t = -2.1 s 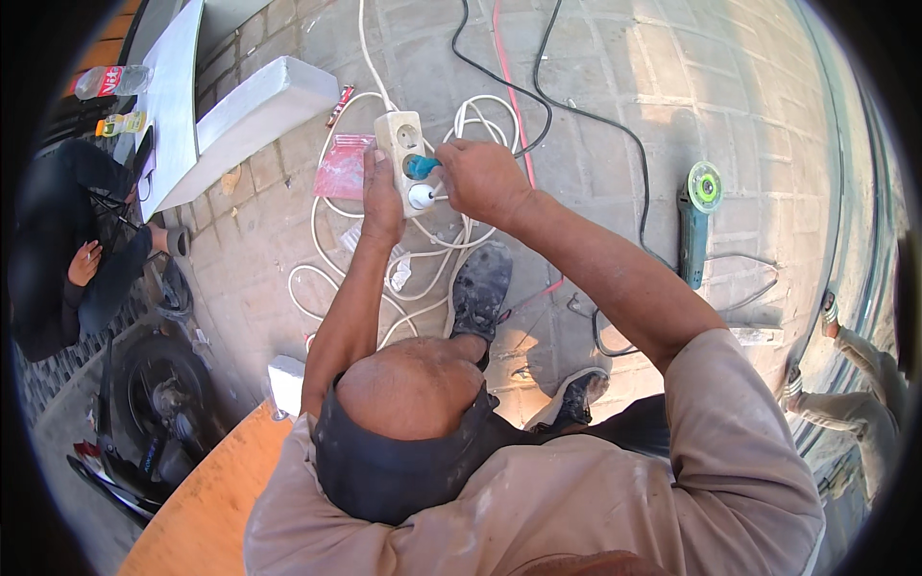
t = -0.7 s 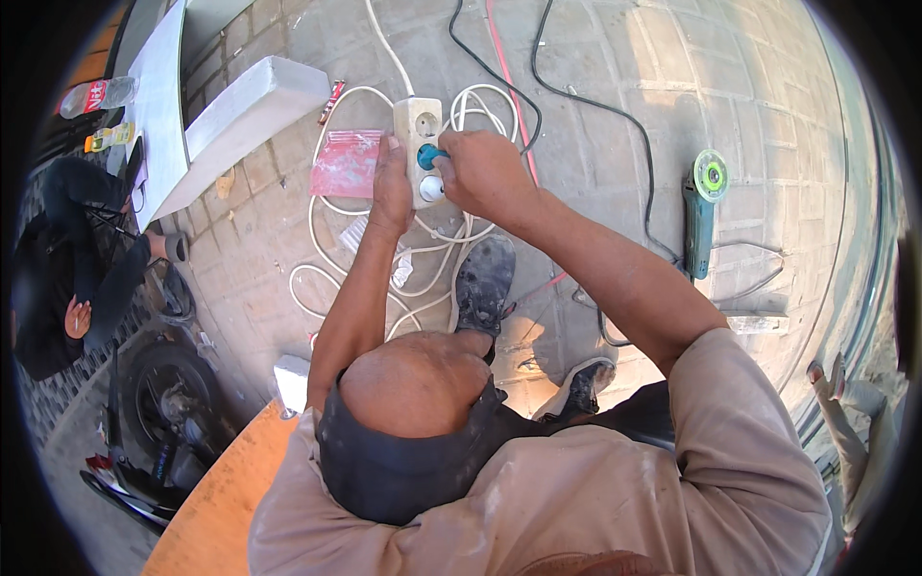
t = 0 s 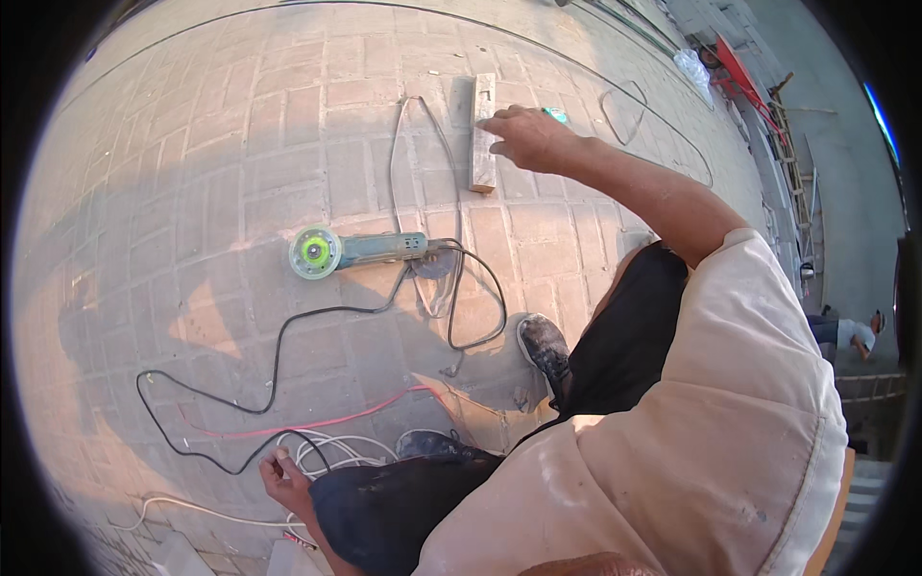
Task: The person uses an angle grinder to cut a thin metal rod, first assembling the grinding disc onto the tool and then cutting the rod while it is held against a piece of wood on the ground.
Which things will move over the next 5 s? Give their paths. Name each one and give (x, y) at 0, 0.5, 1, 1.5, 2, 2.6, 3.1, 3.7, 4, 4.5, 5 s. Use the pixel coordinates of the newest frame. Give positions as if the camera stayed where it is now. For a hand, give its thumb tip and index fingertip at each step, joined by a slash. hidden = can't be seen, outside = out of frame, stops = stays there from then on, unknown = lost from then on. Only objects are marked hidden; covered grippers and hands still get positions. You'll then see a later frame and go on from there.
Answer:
teal angle grinder: (360, 251) (332, 256) (300, 259) (378, 64) (623, 18) (793, 87) (849, 107) (831, 101) (820, 93) (789, 69) (763, 38)
left hand: (285, 454)/(280, 454) (338, 237)/(331, 276) (288, 227)/(291, 241) (371, 76)/(350, 98) (641, 35)/(617, 24) (803, 100)/(785, 70) (859, 141)/(858, 123) (837, 123)/(842, 115) (827, 111)/(831, 103) (797, 94)/(797, 80) (816, 252)/(815, 258)
right hand: (501, 154)/(491, 133) (678, 398)/(676, 396) (672, 331)/(682, 334) (693, 324)/(702, 326) (687, 156)/(679, 152) (790, 95)/(771, 92) (844, 107)/(836, 107) (825, 104)/(821, 105) (814, 97)/(810, 97) (786, 71)/(779, 70) (772, 57)/(762, 50)

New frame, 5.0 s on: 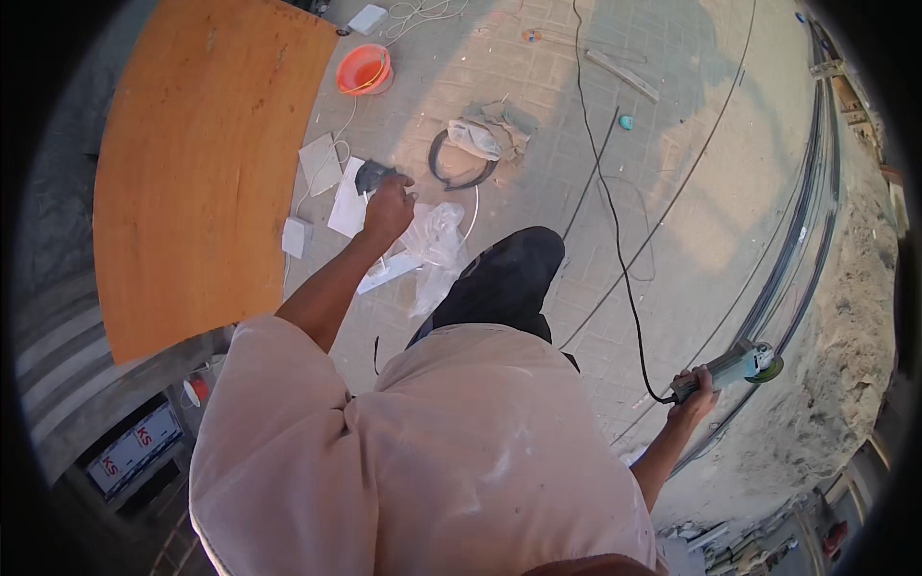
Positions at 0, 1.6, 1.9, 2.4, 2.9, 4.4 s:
teal angle grinder: (729, 370) (450, 366) (425, 395) (464, 406) hidden (404, 291)
clear plastic bag: (435, 248) (435, 248) (435, 248) (453, 290) (434, 416) (434, 416)
left hand: (419, 201)/(416, 189) (282, 401)/(282, 405) (330, 291)/(339, 257) (442, 301)/(447, 293) (387, 252)/(390, 250) (381, 301)/(388, 295)
right hand: (703, 367)/(708, 367) (424, 375)/(440, 375) (407, 388)/(416, 393) (474, 393)/(479, 399) unknown

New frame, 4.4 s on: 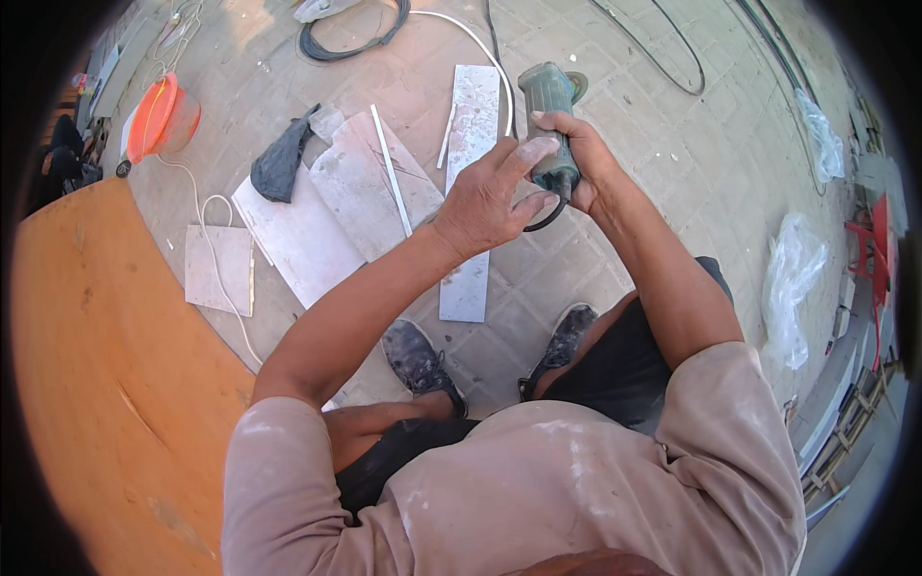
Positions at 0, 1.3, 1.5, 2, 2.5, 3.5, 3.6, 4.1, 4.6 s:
teal angle grinder: (549, 124) (443, 136) (418, 125) (360, 152) (355, 139) stops
thin white strip: (392, 173) (383, 192) (387, 191) (399, 249) (400, 241) stops
left hand: (546, 198)/(546, 144) (419, 210)/(399, 205) (428, 245)/(413, 250) (426, 254)/(430, 261) stops
right hand: (539, 116)/(526, 129) (423, 174)/(445, 169) (401, 164)/(425, 156) (354, 197)/(382, 172) (346, 178)/(378, 158) stops

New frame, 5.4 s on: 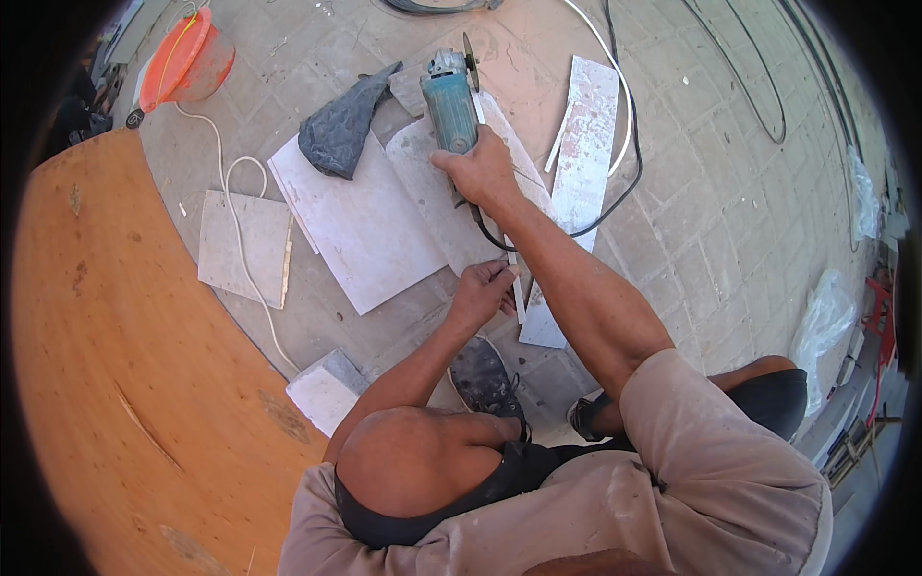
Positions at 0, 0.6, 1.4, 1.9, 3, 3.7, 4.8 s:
teal angle grinder: (451, 109) (453, 116) (457, 127) (458, 133) (466, 154) (454, 122) (465, 165)
thin white strip: (513, 259) (512, 260) (517, 275) (517, 282) (493, 160) (515, 280) (493, 168)
left hand: (515, 266)/(520, 279) (515, 268)/(521, 275) (515, 267)/(518, 278) (513, 268)/(515, 280) (515, 261)/(514, 273) (512, 264)/(516, 275) (511, 269)/(509, 259)
right hand: (439, 159)/(472, 140) (439, 165)/(475, 144) (442, 173)/(470, 160) (443, 180)/(474, 164) (451, 208)/(481, 190) (439, 173)/(470, 157) (452, 220)/(482, 199)

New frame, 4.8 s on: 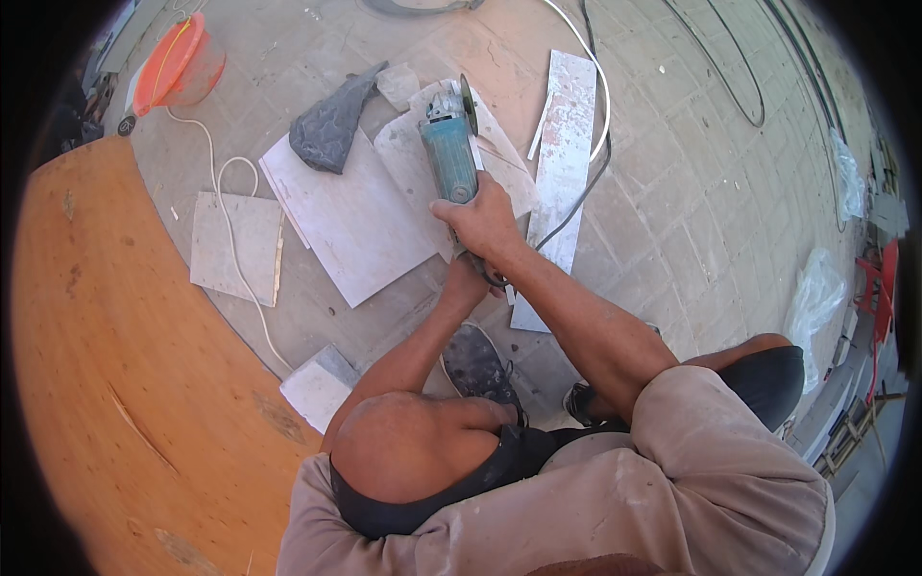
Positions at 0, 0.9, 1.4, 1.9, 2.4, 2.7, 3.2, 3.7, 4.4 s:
teal angle grinder: (451, 154) (455, 176) (589, 147) (671, 215) (656, 251) (646, 242) (616, 207) (610, 216) (580, 194)
thin white strip: (478, 158) (481, 176) (457, 200) (440, 153) (472, 126) (488, 129) (458, 117) (461, 128) (463, 102)
left hand: (500, 255)/(497, 247) (501, 260)/(479, 226) (457, 262)/(456, 267) (346, 182)/(362, 173) (386, 84)/(401, 82) (411, 71)/(429, 72) (422, 67)/(424, 53) (434, 75)/(403, 54) (436, 50)/(433, 59)
right hand: (440, 206)/(468, 188) (443, 228)/(473, 209) (567, 205)/(583, 190) (651, 256)/(656, 250) (639, 294)/(644, 284) (631, 285)/(636, 275) (604, 260)/(611, 245) (597, 266)/(605, 253) (567, 245)/(579, 227)

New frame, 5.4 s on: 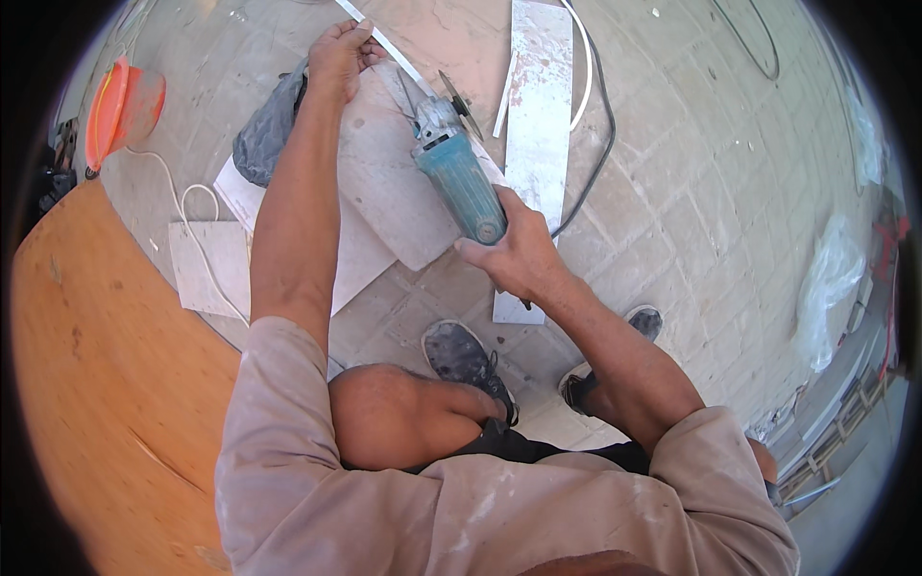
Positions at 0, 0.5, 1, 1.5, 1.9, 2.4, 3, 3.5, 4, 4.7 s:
teal angle grinder: (461, 180) (466, 185) (469, 185) (472, 188) (473, 190) (473, 194) (478, 198) (468, 187) (470, 188) (639, 170)
thin white strip: (409, 69) (427, 76) (427, 72) (430, 75) (431, 77) (433, 80) (435, 81) (425, 74) (430, 75) (342, 147)
left hand: (370, 22)/(368, 25) (378, 19)/(376, 20) (381, 21)/(379, 19) (375, 26)/(374, 23) (373, 28)/(374, 22) (371, 30)/(372, 23) (374, 28)/(373, 24) (377, 23)/(376, 21) (374, 28)/(374, 24) (308, 180)/(316, 176)
right hand: (464, 247)/(493, 195) (471, 247)/(493, 197) (474, 249)/(497, 201) (479, 252)/(500, 202) (483, 253)/(502, 203) (482, 256)/(502, 205) (485, 258)/(506, 206) (476, 251)/(497, 200) (477, 250)/(499, 201) (608, 230)/(624, 201)

